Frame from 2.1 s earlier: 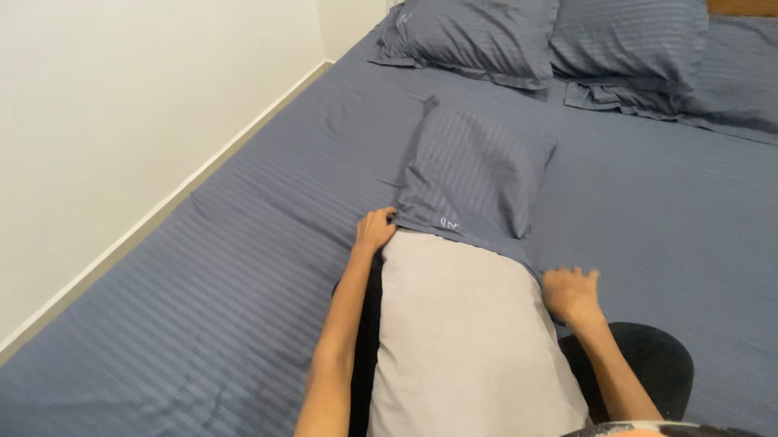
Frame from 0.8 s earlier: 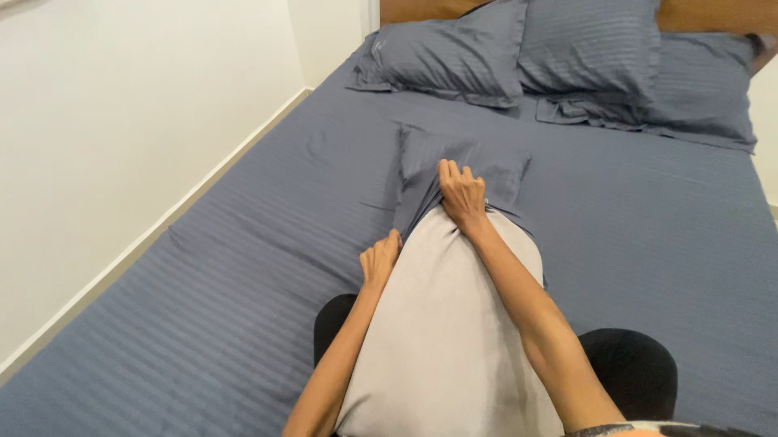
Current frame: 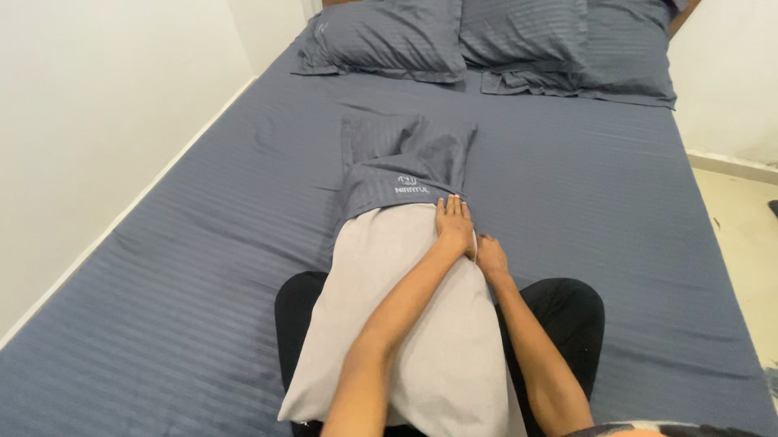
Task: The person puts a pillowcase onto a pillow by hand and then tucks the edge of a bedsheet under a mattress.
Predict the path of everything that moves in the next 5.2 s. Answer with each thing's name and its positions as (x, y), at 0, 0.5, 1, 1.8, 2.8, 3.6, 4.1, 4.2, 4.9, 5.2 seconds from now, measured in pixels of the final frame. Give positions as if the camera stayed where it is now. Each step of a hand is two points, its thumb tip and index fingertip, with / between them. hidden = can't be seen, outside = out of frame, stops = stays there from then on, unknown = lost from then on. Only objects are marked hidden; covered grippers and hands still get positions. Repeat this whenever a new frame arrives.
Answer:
light beige pillow: (383, 297) (396, 289) (407, 307) (396, 311) (424, 318) (407, 291) (448, 296) (465, 284) (427, 298) (426, 297)
blue-grey striped pillowcase with logo: (405, 164) (408, 159) (423, 173) (418, 176) (418, 199) (419, 190) (448, 185) (475, 159) (398, 182) (393, 178)
left hand: (467, 250)/(463, 200) (448, 200)/(453, 200) (465, 222)/(464, 221) (327, 225)/(322, 201) (399, 267)/(391, 252) (469, 233)/(473, 230) (458, 210)/(484, 189) (433, 191)/(445, 163) (362, 236)/(339, 204) (385, 236)/(383, 217)
right hand: (472, 246)/(475, 240) (466, 249)/(473, 236) (483, 290)/(467, 260) (345, 244)/(345, 200) (474, 238)/(469, 210) (504, 285)/(493, 264) (440, 321)/(490, 299) (436, 312)/(465, 283) (380, 278)/(375, 251) (419, 222)/(405, 187)

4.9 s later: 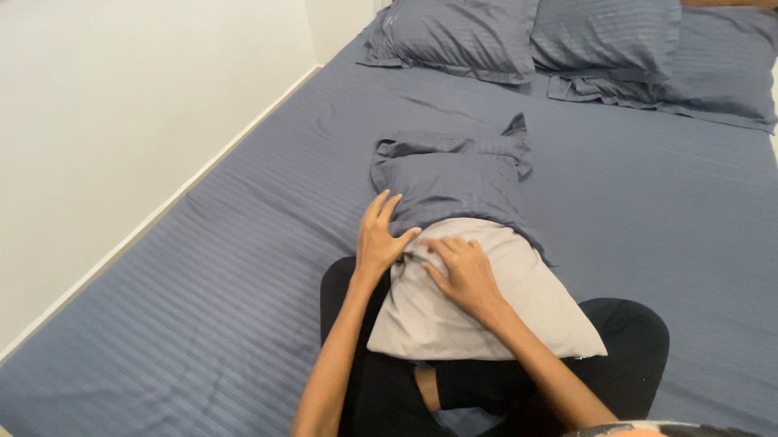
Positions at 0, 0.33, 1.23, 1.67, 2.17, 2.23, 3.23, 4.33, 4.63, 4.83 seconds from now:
light beige pillow: (474, 297) (471, 298) (475, 319) (464, 321) (472, 315) (488, 301) (486, 360) (481, 357) (473, 329) (459, 403)
blue-grey striped pillowcase with logo: (455, 182) (449, 179) (457, 206) (455, 211) (466, 202) (477, 187) (467, 240) (486, 243) (501, 218) (517, 301)
left hand: (412, 231)/(394, 197) (434, 234)/(435, 215) (423, 193)/(417, 192) (424, 211)/(418, 211) (451, 163)/(419, 160) (470, 136)/(437, 130) (429, 224)/(421, 221) (465, 259)/(433, 227) (591, 203)/(589, 155) (544, 211)/(541, 188)
right hand: (428, 272)/(425, 246) (469, 224)/(460, 188) (478, 193)/(474, 171) (493, 206)/(492, 197) (511, 215)/(508, 200) (519, 214)/(516, 202) (513, 237)/(509, 224) (547, 292)/(540, 273) (572, 265)/(551, 280) (633, 247)/(605, 269)

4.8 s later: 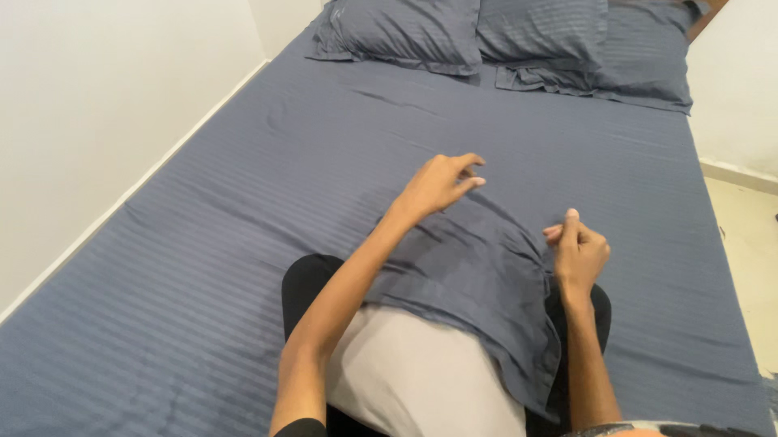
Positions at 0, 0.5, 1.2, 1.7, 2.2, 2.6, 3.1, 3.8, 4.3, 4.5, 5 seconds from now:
light beige pillow: (419, 376) (400, 390) (407, 405) (389, 393) (390, 306) (395, 312) (381, 331) (375, 338) (414, 305) (416, 299) (378, 261)
blue-grey striped pillowcase with logo: (468, 273) (438, 276) (442, 278) (452, 280) (398, 196) (404, 208) (384, 213) (373, 211) (382, 209) (378, 210) (358, 199)
left hand: (485, 184)/(482, 163) (398, 241)/(385, 243) (395, 278)/(381, 280) (391, 303)/(367, 260) (523, 263)/(540, 233) (380, 210)/(365, 211) (355, 198)/(344, 188) (336, 281)/(318, 257) (295, 257)/(288, 243) (295, 258)/(292, 244) (264, 280)/(263, 264)
right hand: (566, 211)/(545, 235) (447, 236)/(471, 217) (475, 280)/(488, 258) (466, 368)/(480, 319) (517, 283)/(512, 278) (438, 233)/(436, 218) (431, 228)/(431, 230) (407, 247)/(424, 239) (307, 354)/(292, 299) (317, 298)/(305, 263) (304, 196)/(282, 184)

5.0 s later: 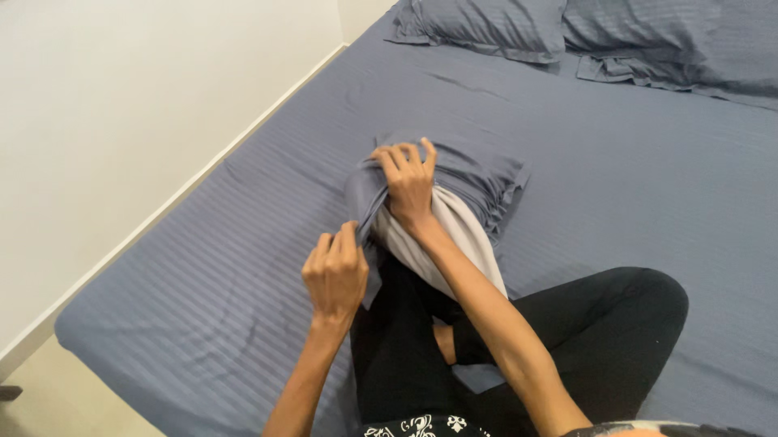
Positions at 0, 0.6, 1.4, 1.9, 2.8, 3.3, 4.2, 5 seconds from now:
light beige pillow: (456, 237) (472, 329) (517, 355) hidden hidden hidden hidden hidden
blue-grey striped pillowcase with logo: (444, 176) (427, 214) (457, 252) (451, 247) (450, 263) (448, 260) (446, 252) (448, 242)
left hand: (352, 239)/(353, 225) (454, 308)/(480, 273) (431, 293)/(438, 276) (360, 325)/(357, 294) (440, 395)/(421, 368) (387, 333)/(358, 319) (392, 281)/(385, 272) (373, 230)/(374, 234)
right hand: (391, 169)/(374, 156) (488, 290)/(492, 278) (581, 362)/(580, 331) (469, 385)/(467, 376) (490, 390)/(501, 375) (511, 357)/(532, 324) (538, 307)/(530, 288) (521, 307)/(515, 284)

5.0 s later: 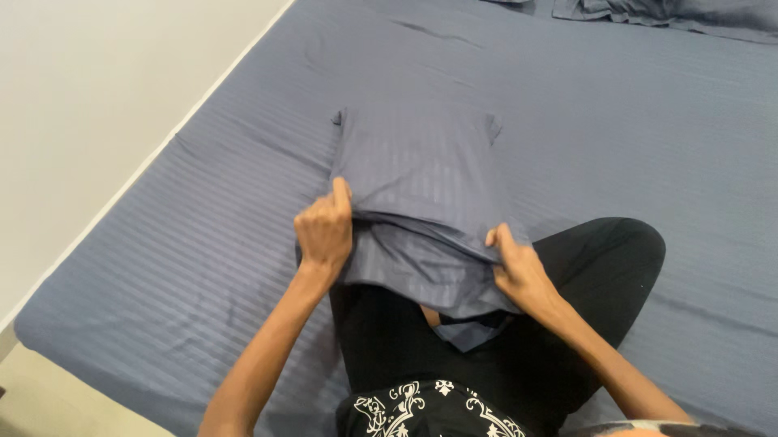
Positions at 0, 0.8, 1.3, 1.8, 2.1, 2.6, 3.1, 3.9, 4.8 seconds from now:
blue-grey striped pillowcase with logo: (421, 204) (423, 224) (438, 200) outside outside outside (457, 149) (447, 150) (441, 151)
left hand: (340, 195)/(341, 200) (341, 333)/(337, 330) (338, 219)/(336, 206) outside outside outside (366, 222)/(382, 213) (456, 84)/(448, 61) (440, 141)/(435, 118)
right hand: (497, 265)/(491, 244) (561, 315)/(564, 311) (586, 196)/(589, 177) outside outside outside (572, 236)/(558, 226) (461, 83)/(471, 64) (447, 150)/(452, 125)

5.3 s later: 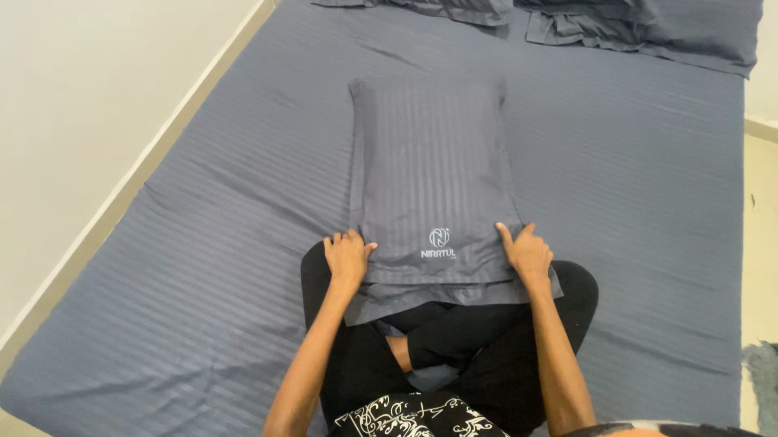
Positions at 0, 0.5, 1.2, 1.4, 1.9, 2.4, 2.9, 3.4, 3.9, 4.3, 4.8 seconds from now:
blue-grey striped pillowcase with logo: (435, 194) (441, 198) (440, 263) (433, 252) (431, 230) (428, 225) (429, 230) (429, 236) (432, 260) (436, 256) (438, 255)
left hand: (370, 241)/(351, 235) (328, 228)/(316, 221) (356, 261)/(354, 249) (415, 173)/(408, 150) (418, 163)/(408, 140) (417, 164)/(407, 140) (416, 168)/(406, 145) (396, 177)/(381, 160) (392, 255)/(373, 230) (420, 360)/(420, 341) (409, 357)/(420, 332)
right hand: (501, 227)/(529, 229) (587, 246)/(600, 242) (558, 261)/(564, 252) (449, 179)/(446, 161) (442, 162)/(448, 140) (441, 163)/(447, 140) (439, 166)/(446, 143) (454, 157)/(474, 142) (467, 241)/(488, 223) (437, 345)/(442, 337) (470, 354)/(460, 335)

